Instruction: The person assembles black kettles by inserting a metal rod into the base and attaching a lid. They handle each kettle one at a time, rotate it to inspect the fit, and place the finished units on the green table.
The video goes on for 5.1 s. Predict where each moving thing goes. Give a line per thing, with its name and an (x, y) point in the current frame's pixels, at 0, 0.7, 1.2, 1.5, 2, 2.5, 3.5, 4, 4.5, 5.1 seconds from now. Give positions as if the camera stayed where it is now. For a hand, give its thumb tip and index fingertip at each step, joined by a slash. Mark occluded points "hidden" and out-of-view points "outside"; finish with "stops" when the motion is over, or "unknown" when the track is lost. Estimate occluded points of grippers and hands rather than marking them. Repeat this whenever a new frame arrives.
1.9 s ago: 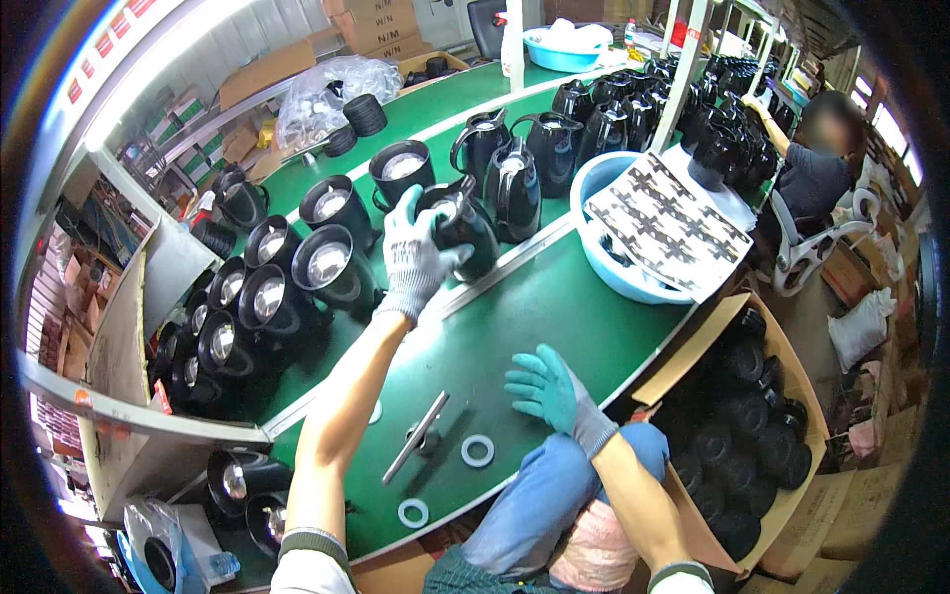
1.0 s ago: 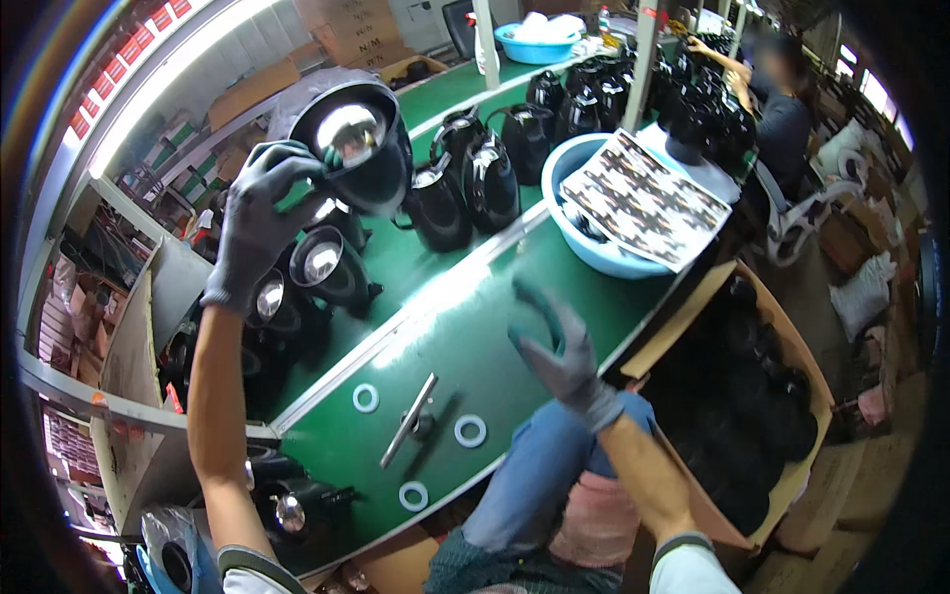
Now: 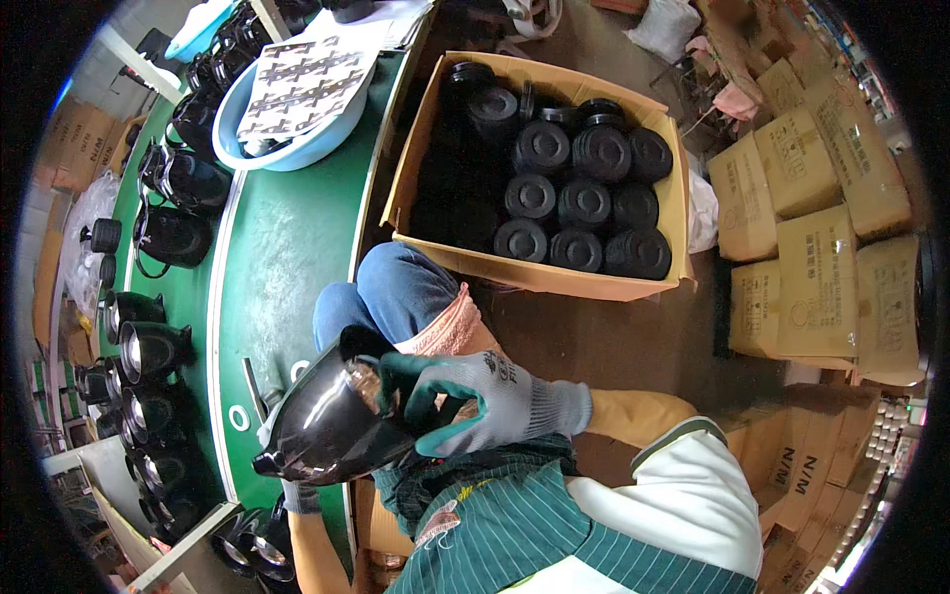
black kettle shell: (338, 416) (340, 391) (335, 416) (335, 435) (375, 448) (345, 439) (298, 449) (323, 466) stops
round black base cap: hidden (514, 242) (376, 375) (374, 401) (451, 383) (425, 382) (346, 382) (375, 435) (352, 461) (359, 423)
silver glass liner: (370, 383) (334, 368) hidden hidden hidden hidden hidden hidden hidden hidden
left hand: (313, 418)/(298, 376) (345, 409)/(352, 384) (327, 411)/(339, 389) (311, 432)/(315, 413) (328, 493)/(317, 477) (294, 446)/(284, 425) (275, 455)/(245, 439) (304, 462)/(292, 424) (301, 447)/(325, 408) (282, 474)/(264, 463)
right hand: (431, 454)/(418, 411) (497, 257)/(521, 197) (410, 435)/(332, 325) (410, 468)/(320, 354) (414, 376)/(379, 354) (420, 440)/(381, 354) (338, 394)/(314, 328) (384, 504)/(337, 374) (388, 532)/(286, 428) (366, 438)/(322, 374)

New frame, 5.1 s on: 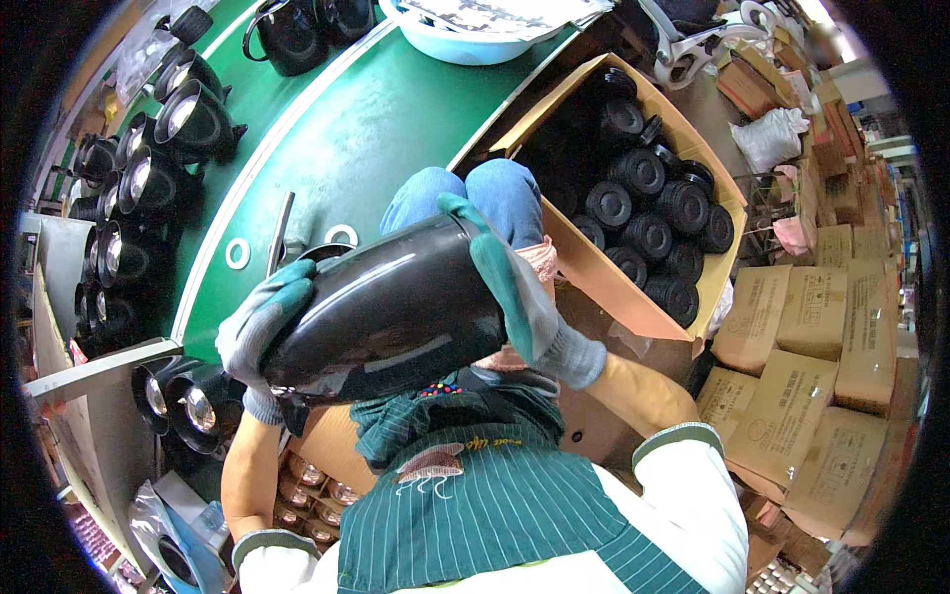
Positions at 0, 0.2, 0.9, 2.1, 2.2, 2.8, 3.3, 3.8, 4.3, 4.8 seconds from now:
black kettle shell: (386, 315) (384, 324) (404, 322) (507, 274) (495, 309) (456, 371) stops
round black base cap: (484, 279) (497, 296) (514, 273) (539, 200) (491, 261) (461, 312) (461, 312) (453, 333) (451, 302) (464, 310)
metal T-handle wrench: (283, 238) (283, 238) (283, 238) (283, 238) (283, 238) (459, 261) (463, 301) (468, 302) (490, 273) (306, 208)
left hand: (311, 307)/(298, 282) (319, 310)/(305, 286) (345, 334)/(352, 287) (413, 360)/(416, 313) (367, 310)/(344, 259) (440, 308)/(455, 242) (451, 281)/(433, 290) (504, 242)/(528, 217) (564, 226)/(551, 242) (292, 228)/(279, 228)
right hand: (483, 297)/(476, 211) (494, 292)/(472, 219) (520, 259)/(463, 242) (538, 202)/(508, 160) (481, 300)/(470, 211) (570, 225)/(508, 201) (539, 247)/(488, 267) (495, 457)/(491, 421) (434, 417)/(432, 379) (571, 277)/(556, 234)

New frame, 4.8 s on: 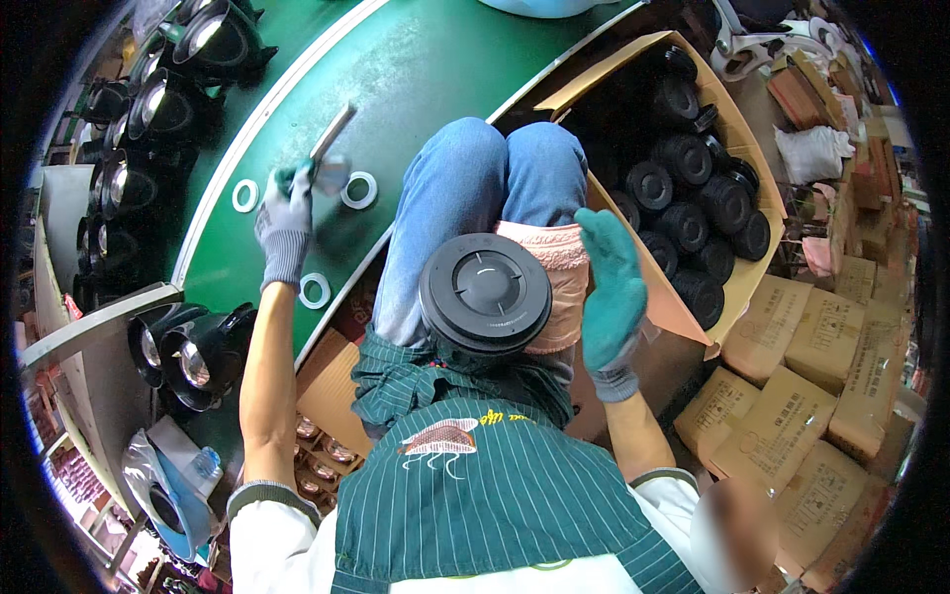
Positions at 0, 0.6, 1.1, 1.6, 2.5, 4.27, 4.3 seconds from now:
black kettle shell: (478, 345) (475, 336) (484, 325) (504, 306) (488, 320) (478, 311) (484, 302)
round black base cap: (487, 290) (486, 285) (485, 289) (511, 274) (497, 282) (393, 71) (393, 71)
metal T-handle wrench: (322, 153) (315, 199) stops
left hand: (304, 174)/(291, 173) (470, 340)/(494, 233) (451, 387)/(465, 224) (491, 345)/(519, 239) (486, 352)/(524, 272) (358, 218)/(370, 189) (365, 245)/(372, 208)
right hand: (612, 274)/(601, 220) (569, 229)/(502, 203) (626, 236)/(562, 198) (597, 231)/(520, 205) (578, 226)/(531, 188) (468, 358)/(452, 298) (474, 359)/(456, 301)

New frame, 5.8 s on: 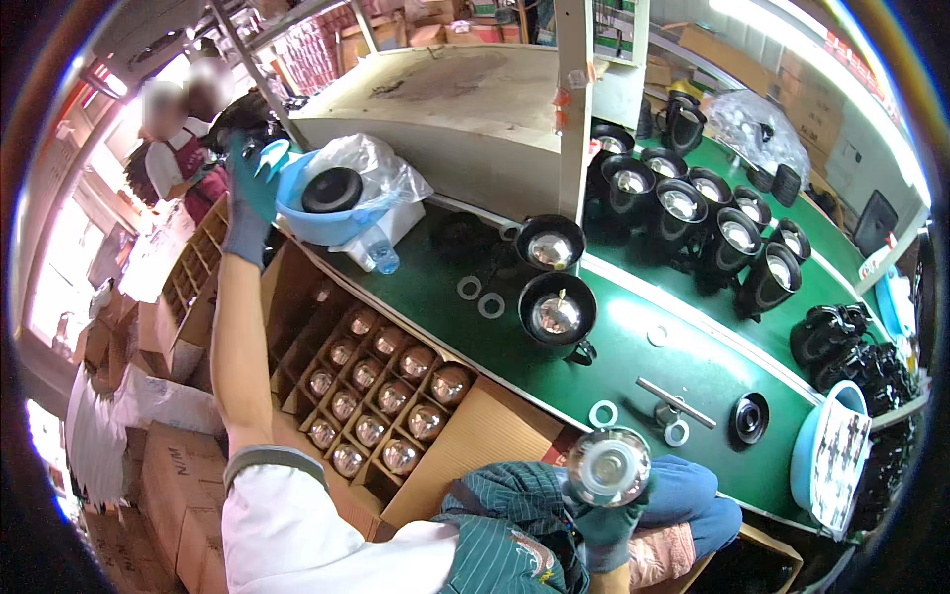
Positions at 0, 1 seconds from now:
silver glass liner: (609, 466) (331, 395)
left hand: (237, 136)/(262, 135) (352, 409)/(325, 405)
right hand: (649, 480)/(613, 448) (535, 434)/(492, 437)

